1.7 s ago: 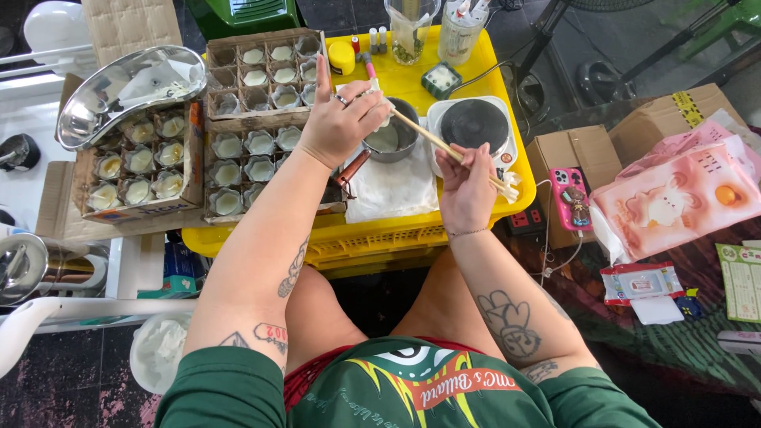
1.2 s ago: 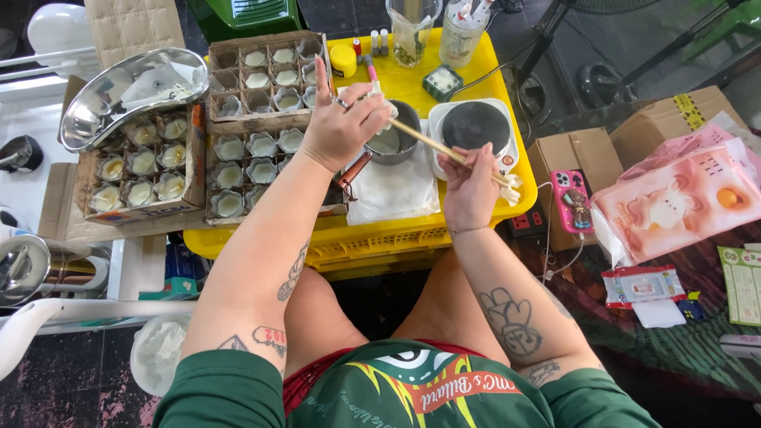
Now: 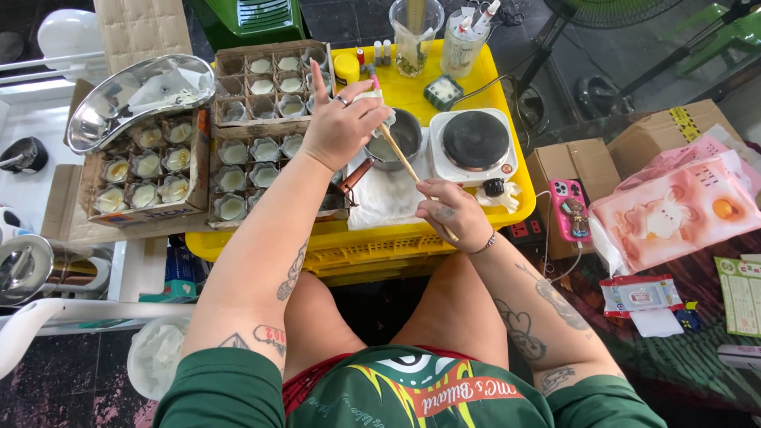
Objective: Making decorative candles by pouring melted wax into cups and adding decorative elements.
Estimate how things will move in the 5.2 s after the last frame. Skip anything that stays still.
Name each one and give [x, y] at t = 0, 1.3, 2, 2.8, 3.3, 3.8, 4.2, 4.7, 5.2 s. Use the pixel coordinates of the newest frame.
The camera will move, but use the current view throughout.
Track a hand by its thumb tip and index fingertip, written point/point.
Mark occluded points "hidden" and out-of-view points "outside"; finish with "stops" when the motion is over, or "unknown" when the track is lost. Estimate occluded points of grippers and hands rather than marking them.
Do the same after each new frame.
pair of wooden chopsticks: [416, 178] [422, 175] [424, 175] [438, 169] [442, 178] [417, 214] [420, 212] [421, 213] [414, 188]
small fluted glass cup, nearly empty: [377, 113] [379, 110] [384, 115] [381, 121] [401, 137] [491, 114] [491, 116] stops
left hand: [375, 122]/[387, 118] [384, 120]/[388, 123] [389, 125]/[390, 129] [386, 141]/[372, 106] [414, 159]/[390, 124] [480, 137]/[479, 103] [473, 141]/[479, 107] [457, 137]/[467, 81] [292, 175]/[279, 157]
right hand: [417, 212]/[421, 207] [431, 184]/[426, 196] [433, 176]/[426, 183] [450, 164]/[442, 180] [439, 174]/[435, 181] [402, 210]/[403, 208] [405, 209]/[407, 209] [407, 210]/[407, 210] [419, 207]/[414, 209]

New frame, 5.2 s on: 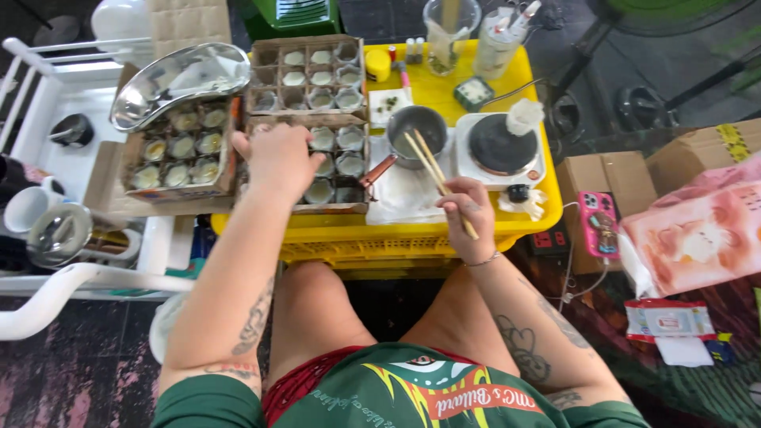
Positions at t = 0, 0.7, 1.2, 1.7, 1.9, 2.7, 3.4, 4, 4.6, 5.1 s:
pair of wooden chopsticks: [440, 181] [443, 180] [445, 180] [444, 179] [445, 180] [450, 176] [450, 178] [450, 178] [451, 176] [476, 172]
small fluted glass cup with pale wax: [350, 165] [350, 165] [350, 165] [350, 165] [350, 165] [350, 165] [350, 165] [353, 163] [326, 138] [424, 188]
left hand: [320, 162]/[309, 144] [355, 172]/[331, 150] [354, 170]/[327, 142] [341, 135]/[344, 135] [377, 125]/[372, 127] [369, 122]/[364, 126] [354, 172]/[335, 153] [353, 173]/[331, 155] [341, 153]/[318, 119] [434, 201]/[419, 173]
right hand: [444, 200]/[439, 202] [449, 200]/[443, 200] [454, 202]/[446, 199] [453, 201]/[445, 199] [452, 201]/[445, 199] [457, 197]/[449, 195] [457, 197]/[448, 196] [457, 196]/[449, 196] [460, 194]/[451, 195] [505, 183]/[484, 186]

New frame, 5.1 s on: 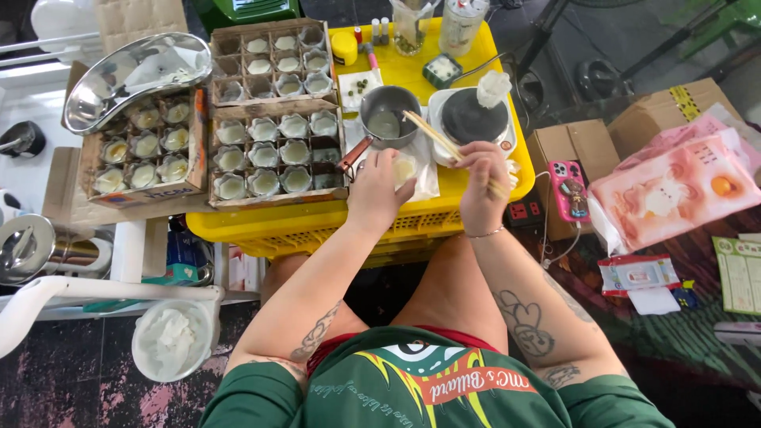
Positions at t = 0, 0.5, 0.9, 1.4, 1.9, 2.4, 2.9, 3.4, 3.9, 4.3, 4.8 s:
pair of wooden chopsticks: [453, 151] [489, 171] [456, 164] [433, 169] [432, 149] [435, 152] [431, 154] [433, 144] stops
right hand: [481, 159]/[462, 165] [534, 155]/[511, 174] [462, 139]/[455, 161] [425, 151]/[432, 166] [419, 123]/[433, 144] [420, 120]/[435, 148] [414, 126]/[428, 149] [423, 107]/[432, 129] [411, 110]/[425, 127] [417, 101]/[433, 124] [421, 97]/[434, 121]

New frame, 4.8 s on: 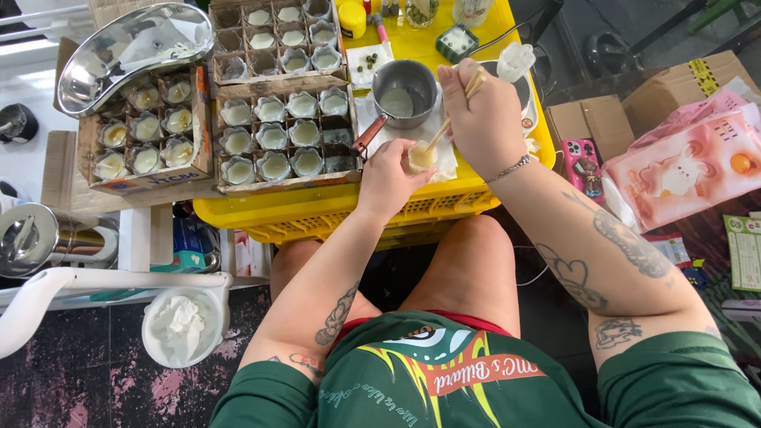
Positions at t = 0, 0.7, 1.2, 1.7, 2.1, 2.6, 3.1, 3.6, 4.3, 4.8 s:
pair of wooden chopsticks: [452, 117] [449, 126] [455, 118] [458, 117] [471, 115] [473, 127] [474, 131] [475, 130] stops
left hand: [433, 171]/[412, 146] [433, 171]/[413, 147] [432, 171]/[413, 146] [436, 166]/[414, 147] [432, 167]/[407, 131] [397, 112]/[391, 85] [397, 71]/[395, 63] [369, 34]/[390, 49] [363, 85]/[374, 102] [342, 59]/[343, 45]
right hand: [441, 71]/[453, 98] [435, 83]/[454, 110] [448, 71]/[458, 99] [451, 71]/[459, 99] [474, 72]/[471, 99] [477, 89]/[475, 116] [482, 93]/[473, 120] [485, 92]/[476, 120] [492, 93]/[484, 123] [493, 92]/[485, 122]

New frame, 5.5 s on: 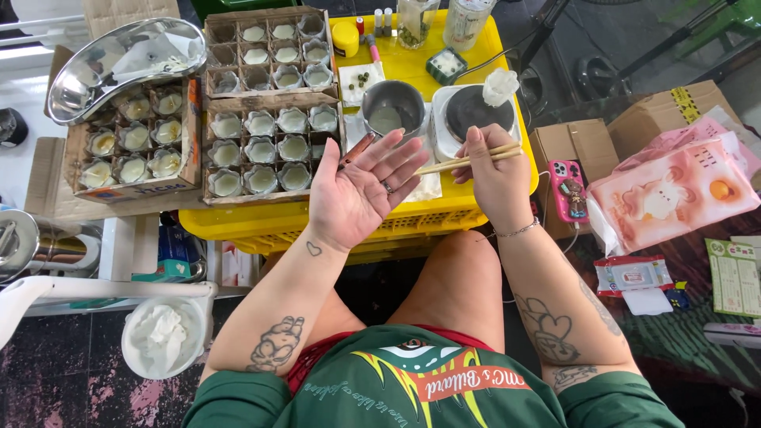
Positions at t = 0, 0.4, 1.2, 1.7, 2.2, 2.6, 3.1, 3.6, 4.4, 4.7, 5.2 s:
pair of wooden chopsticks: [464, 162] [464, 159] [433, 167] [440, 150] [432, 150] [430, 155] [438, 148] [443, 134] [438, 143] [436, 144] [436, 135]
left hand: [331, 137]/[399, 134] [422, 199]/[384, 135] [417, 195]/[391, 142] [420, 192]/[396, 153] [419, 191]/[400, 162] [419, 192]/[401, 160] [418, 191]/[402, 155] stops
right hand: [473, 132]/[466, 150] [484, 125]/[471, 155] [418, 148]/[434, 160] [425, 121]/[438, 145] [416, 122]/[428, 147] [413, 131]/[427, 155] [421, 118]/[432, 147] [436, 94]/[439, 127] [424, 102]/[440, 132] [421, 101]/[436, 130] [424, 93]/[435, 118]

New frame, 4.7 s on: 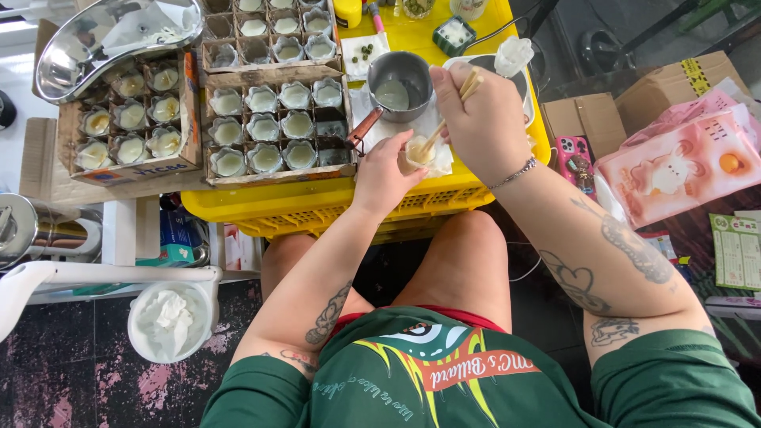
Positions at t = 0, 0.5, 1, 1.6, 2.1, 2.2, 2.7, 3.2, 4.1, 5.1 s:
pair of wooden chopsticks: [448, 118] [448, 109] [454, 104] [459, 103] [448, 116] [452, 111] [449, 114] [457, 107] [456, 104] [479, 101]
right hand: [433, 71]/[448, 103] [436, 62]/[447, 91] [444, 56]/[452, 87] [451, 56]/[458, 88] [432, 78]/[443, 106] [441, 65]/[451, 97] [433, 78]/[446, 105] [449, 62]/[458, 93] [442, 64]/[455, 95] [478, 49]/[481, 87]

